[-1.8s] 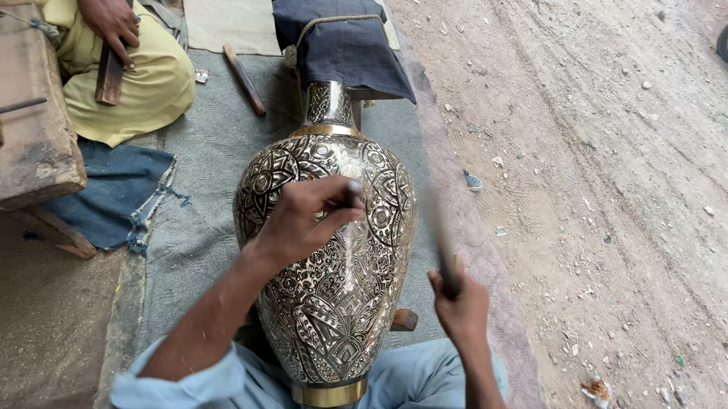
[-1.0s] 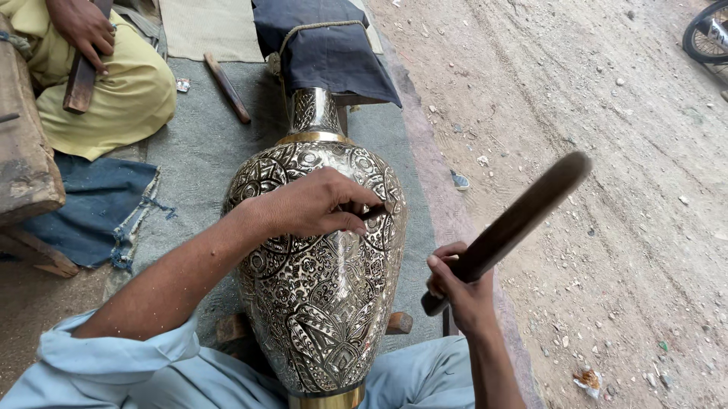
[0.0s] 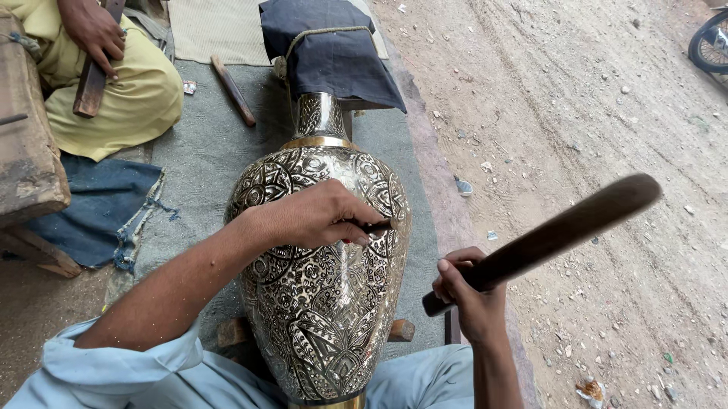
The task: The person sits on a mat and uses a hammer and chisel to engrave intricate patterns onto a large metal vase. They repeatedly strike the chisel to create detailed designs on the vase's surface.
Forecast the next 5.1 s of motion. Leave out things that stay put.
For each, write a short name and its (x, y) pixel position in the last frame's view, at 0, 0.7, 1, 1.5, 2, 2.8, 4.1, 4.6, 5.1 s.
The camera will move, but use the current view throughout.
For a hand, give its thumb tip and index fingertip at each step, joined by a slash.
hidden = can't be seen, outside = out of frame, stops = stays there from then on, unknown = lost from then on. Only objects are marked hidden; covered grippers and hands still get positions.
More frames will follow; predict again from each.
dark wooden mallet stick: (544, 242) (433, 230) (533, 204) (470, 241) (490, 182) (485, 180) (466, 163) (461, 177) (498, 181)
small metal chisel: (379, 226) (371, 216) (363, 216) (324, 165) (373, 187) (375, 190) (371, 191) (366, 192) (373, 205)
left hand: (367, 244)/(388, 229) (360, 239)/(371, 223) (359, 237)/(371, 220) (342, 190)/(340, 186) (374, 205)/(377, 190) (374, 214)/(380, 192) (369, 211)/(374, 196) (366, 212)/(368, 202) (369, 224)/(380, 207)
right hand: (438, 266)/(443, 265) (436, 266)/(442, 263) (441, 256)/(448, 254) (449, 267)/(455, 261) (461, 231)/(464, 228) (441, 237)/(448, 235) (456, 214)/(457, 206) (449, 219)/(452, 213) (453, 240)/(456, 236)

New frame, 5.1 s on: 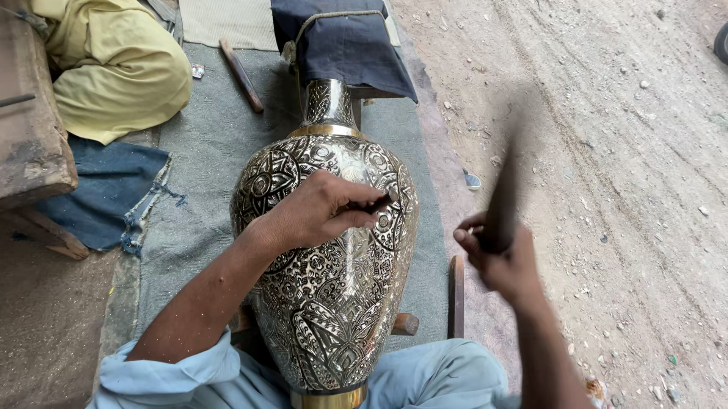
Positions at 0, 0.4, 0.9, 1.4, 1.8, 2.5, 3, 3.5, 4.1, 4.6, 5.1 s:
dark wooden mallet stick: (507, 182) (440, 246) (553, 239) (470, 216) (480, 218) (512, 221) (479, 227) (504, 232) (503, 226) (485, 232) (446, 275)
small metal chisel: (379, 203) (402, 214) (409, 217) (409, 217) (410, 217) (407, 224) (403, 222) (401, 225) (401, 226) (397, 231) (398, 240)
left hand: (374, 223)/(385, 206) (401, 233)/(409, 213) (403, 238)/(414, 220) (399, 239)/(407, 222) (399, 239)/(405, 225) (398, 245)/(404, 232) (393, 244)/(397, 233) (391, 247)/(393, 233) (391, 248)/(396, 237) (388, 253)/(395, 240) (385, 261)/(391, 248)
right hand: (459, 240)/(462, 236) (432, 285)/(443, 278) (461, 263)/(463, 262) (458, 264)/(463, 264) (458, 264)/(461, 261) (452, 274)/(457, 272) (456, 276)/(459, 273) (451, 281)/(456, 276) (454, 279)/(459, 277) (458, 282)/(462, 277) (449, 296)/(454, 293)

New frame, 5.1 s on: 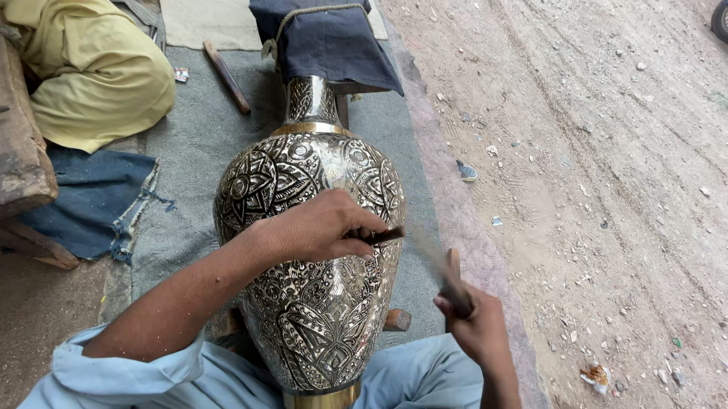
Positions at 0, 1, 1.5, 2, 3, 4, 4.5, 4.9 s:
dark wooden mallet stick: (439, 270) (445, 236) (413, 149) (428, 201) (426, 198) (460, 155) (419, 176) (445, 195)
small metal chisel: (384, 236) (311, 207) (317, 208) (318, 225) (325, 221) (343, 205) (358, 201) (362, 215)
left hand: (371, 259)/(378, 245) (333, 207)/(327, 204) (341, 213)/(330, 200) (344, 216)/(334, 209) (347, 216)/(341, 208) (357, 215)/(350, 207) (368, 215)/(359, 202) (361, 210)/(358, 202)
right hand: (443, 292)/(448, 288) (437, 273)/(452, 272) (482, 196)/(476, 184) (462, 197)/(455, 195) (460, 190)/(458, 199) (477, 206)/(467, 196) (461, 222)/(458, 208) (481, 239)/(491, 232)

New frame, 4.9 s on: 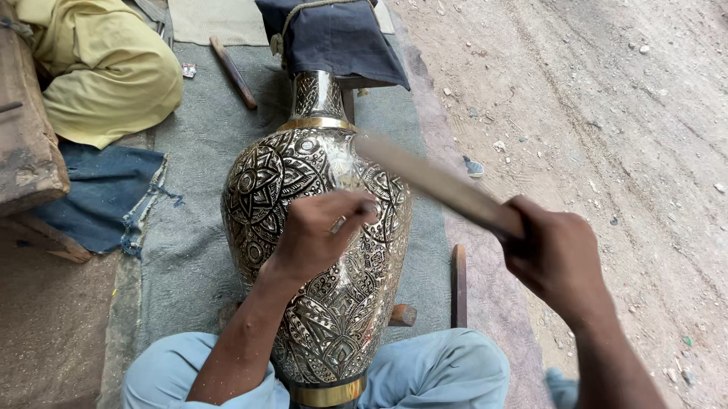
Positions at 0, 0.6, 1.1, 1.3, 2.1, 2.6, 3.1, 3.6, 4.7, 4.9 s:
dark wooden mallet stick: (446, 190) (408, 184) (408, 151) (411, 146) (388, 145) (453, 97) (403, 151) (445, 179) (439, 287) (452, 289)
small metal chisel: (364, 210) (314, 184) (322, 176) (326, 176) (329, 180) (331, 186) (341, 186) (345, 189) (245, 322) (257, 311)
left hand: (363, 205)/(360, 197) (331, 190)/(323, 174) (338, 184)/(332, 179) (340, 185)/(336, 172) (343, 194)/(340, 184) (346, 197)/(342, 189) (351, 202)/(346, 193) (355, 200)/(352, 191) (268, 321)/(258, 315) (278, 316)/(272, 308)
right hand: (482, 233)/(492, 226) (456, 208)/(459, 207) (428, 160)/(429, 161) (430, 168)/(434, 163) (436, 179)/(447, 176) (444, 178)/(451, 178) (463, 186)/(461, 183) (476, 194)/(464, 181) (445, 349)/(462, 340) (446, 324)/(458, 315)

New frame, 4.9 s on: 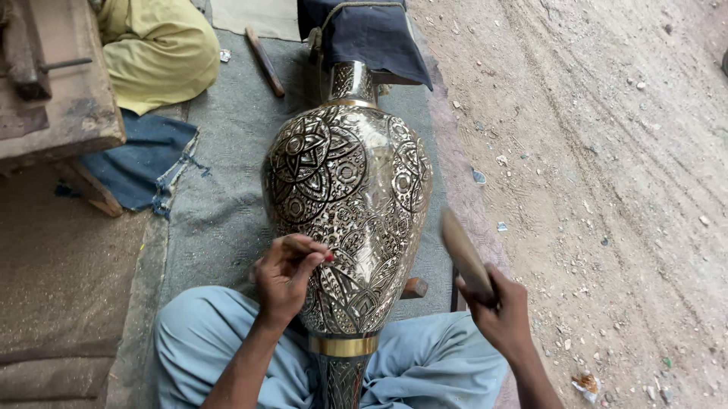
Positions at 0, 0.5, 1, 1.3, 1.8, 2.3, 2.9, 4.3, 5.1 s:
dark wooden mallet stick: (468, 257) (330, 176) (355, 224) (326, 216) (360, 231) (340, 232) (371, 227) (393, 242) (396, 229)
small metal chisel: (301, 247) (297, 246) (300, 250) (304, 248) (308, 254) (309, 256) (317, 252) (327, 265) (326, 263)
left hand: (319, 254)/(315, 246) (311, 251)/(308, 237) (317, 255)/(315, 248) (322, 256)/(321, 249) (323, 258)/(322, 253) (324, 258)/(322, 251) (329, 261)/(326, 251) (335, 268)/(335, 258) (337, 275)/(335, 264)
right hand: (460, 287)/(470, 281) (396, 230)/(401, 212) (422, 207)/(414, 219) (426, 217)/(414, 221) (435, 224)/(422, 222) (426, 227)/(414, 221) (448, 225)/(434, 225) (472, 239)/(463, 239) (479, 247)/(469, 241)

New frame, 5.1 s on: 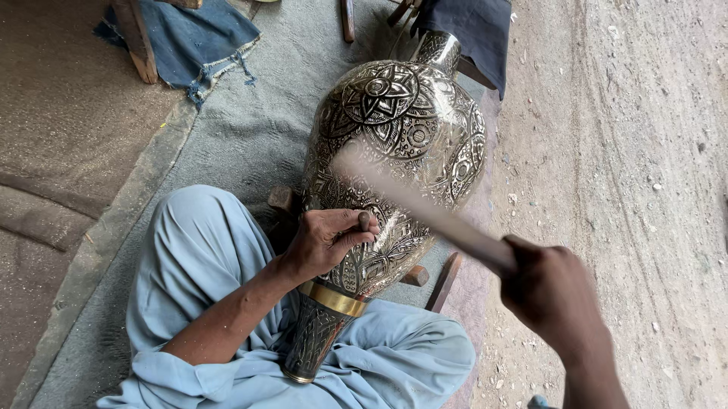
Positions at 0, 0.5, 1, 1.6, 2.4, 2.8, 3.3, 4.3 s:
dark wooden mallet stick: (438, 218) (442, 207) (451, 223) (472, 246) (486, 245) (486, 245) (430, 258) (457, 252)
small metal chisel: (364, 222) (370, 224) (369, 229) (371, 236) (373, 246) (372, 247) (373, 248) (323, 189)
left hand: (371, 237)/(373, 226) (374, 241)/(376, 227) (373, 247)/(375, 230) (375, 251)/(376, 239) (375, 257)/(378, 241) (375, 259)/(380, 242) (376, 263)/(380, 246) (340, 197)/(336, 193)
right hand: (514, 265)/(505, 257) (496, 264)/(489, 258) (502, 270)/(492, 263) (503, 287)/(491, 272) (497, 298)/(491, 274) (489, 298)/(489, 268) (485, 296)/(482, 276) (451, 272)/(465, 265)

